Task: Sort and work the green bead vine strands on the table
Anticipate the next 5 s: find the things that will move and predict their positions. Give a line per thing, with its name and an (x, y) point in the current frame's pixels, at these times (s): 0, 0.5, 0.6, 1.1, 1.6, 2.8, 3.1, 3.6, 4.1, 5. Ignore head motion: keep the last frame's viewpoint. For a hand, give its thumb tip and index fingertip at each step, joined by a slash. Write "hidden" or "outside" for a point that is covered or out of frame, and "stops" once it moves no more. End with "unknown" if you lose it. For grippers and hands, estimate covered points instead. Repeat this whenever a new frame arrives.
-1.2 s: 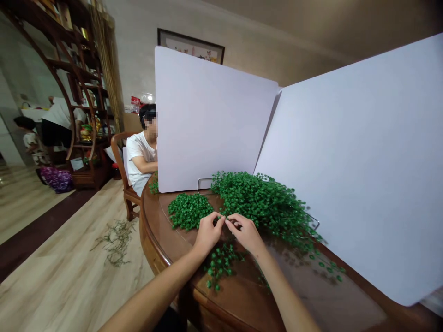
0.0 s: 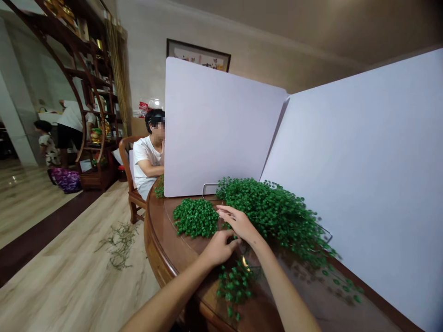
left hand: (241, 242)/(244, 244) (240, 236)/(234, 237) (238, 238)/(234, 240) (233, 238)/(238, 240) (237, 242)/(242, 244) (235, 230)/(235, 232) (234, 229)/(235, 232) (231, 228)/(231, 231) (228, 228)/(233, 232) (235, 235)/(239, 233)
right hand: (221, 215)/(216, 208) (235, 232)/(229, 229) (234, 233)/(229, 232) (238, 237)/(235, 234) (242, 232)/(241, 234) (234, 228)/(231, 230) (233, 232)/(231, 231) (232, 232)/(231, 235) (231, 230)/(236, 238) (220, 217)/(216, 216)

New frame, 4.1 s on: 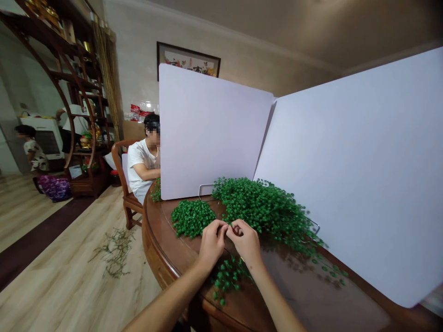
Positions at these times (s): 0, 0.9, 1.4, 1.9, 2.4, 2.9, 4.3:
green bead vine strand: (229, 272) (234, 281) (232, 271) (234, 269) (235, 270) (240, 286) (240, 265)
left hand: (226, 226)/(230, 229) (232, 231)/(236, 229) (222, 222)/(222, 223) (226, 227)/(222, 222) (231, 231)/(223, 229) (240, 245)/(245, 243) (229, 229)/(227, 231)
right hand: (229, 228)/(233, 234) (218, 216)/(213, 215) (224, 230)/(222, 226) (230, 229)/(228, 228) (238, 223)/(239, 229) (215, 221)/(211, 214) (230, 228)/(228, 230)

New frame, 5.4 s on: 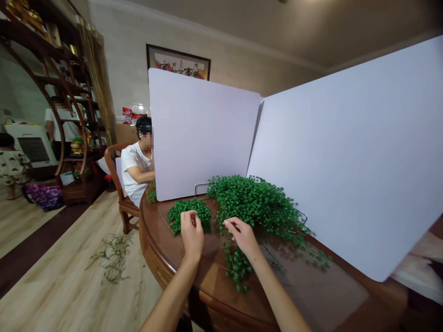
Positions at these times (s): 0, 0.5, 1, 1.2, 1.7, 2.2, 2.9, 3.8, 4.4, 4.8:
green bead vine strand: (237, 260) (235, 259) (235, 262) (234, 263) (234, 258) (232, 259) (235, 257) (233, 261) (245, 275) (247, 273)
left hand: (196, 216)/(198, 215) (223, 228)/(222, 231) (220, 227)/(220, 231) (225, 232)/(224, 237) (200, 216)/(202, 215) (221, 226)/(221, 230) (210, 218)/(211, 223) (221, 226)/(223, 230) (231, 242)/(231, 247) (233, 245)/(236, 249)
right hand: (226, 222)/(224, 226) (226, 222)/(224, 224) (223, 228)/(222, 233) (227, 227)/(224, 231) (228, 224)/(225, 226) (225, 228)/(223, 225) (231, 224)/(229, 223) (224, 230)/(221, 228) (230, 224)/(229, 224) (216, 219)/(212, 211)

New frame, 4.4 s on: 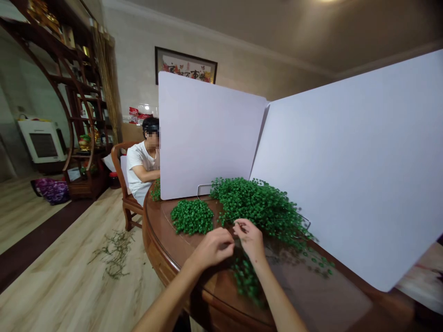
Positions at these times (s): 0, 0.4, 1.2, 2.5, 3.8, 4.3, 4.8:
green bead vine strand: (246, 276) (248, 273) (235, 260) (246, 267) (230, 243) (224, 240) (223, 237)
left hand: (233, 243)/(233, 248) (235, 246)/(238, 250) (225, 226)/(225, 232) (233, 236)/(231, 243) (225, 227)/(221, 229) (223, 224)/(218, 226) (222, 222)/(218, 224)
right hand: (233, 225)/(231, 225) (219, 220)/(215, 212) (226, 232)/(223, 233) (218, 212)/(214, 199) (233, 222)/(226, 226) (234, 225)/(228, 218) (236, 236)/(226, 224)

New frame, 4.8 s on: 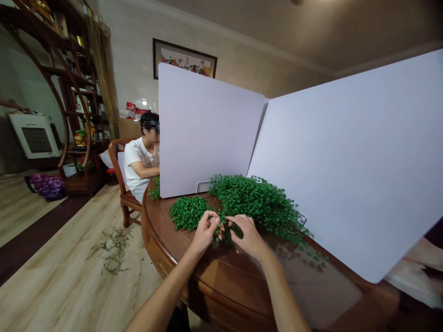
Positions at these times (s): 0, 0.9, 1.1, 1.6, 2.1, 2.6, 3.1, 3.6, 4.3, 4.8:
green bead vine strand: (223, 232) (235, 243) (236, 242) (240, 245) (243, 245) (242, 247) (237, 245) stops
left hand: (221, 219)/(218, 220) (233, 233)/(228, 235) (232, 233)/(228, 234) (233, 235)/(229, 237) (231, 238)/(230, 239) (222, 222)/(221, 222) (234, 238)/(229, 238) (234, 237)/(229, 240) (224, 222)/(221, 226) (220, 219)/(220, 224)
right hand: (235, 231)/(226, 220) (239, 231)/(237, 239) (234, 232)/(230, 234) (232, 236)/(230, 237) (237, 233)/(235, 237) (238, 232)/(235, 233) (233, 236)/(231, 231) (233, 238)/(231, 233) (235, 235)/(233, 232) (234, 235)/(233, 230)

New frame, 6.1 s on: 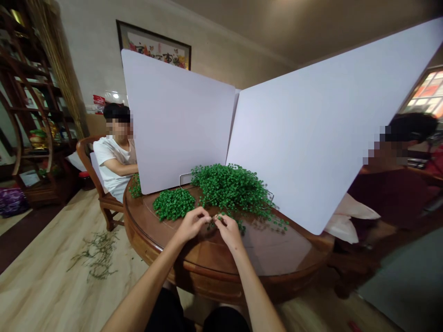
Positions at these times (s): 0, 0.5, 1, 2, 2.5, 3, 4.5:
left hand: (208, 218)/(207, 221) (192, 203)/(191, 200) (208, 218)/(206, 222) (182, 202)/(184, 204) (209, 215)/(207, 221) (210, 219)/(208, 222) (211, 220)/(211, 223)

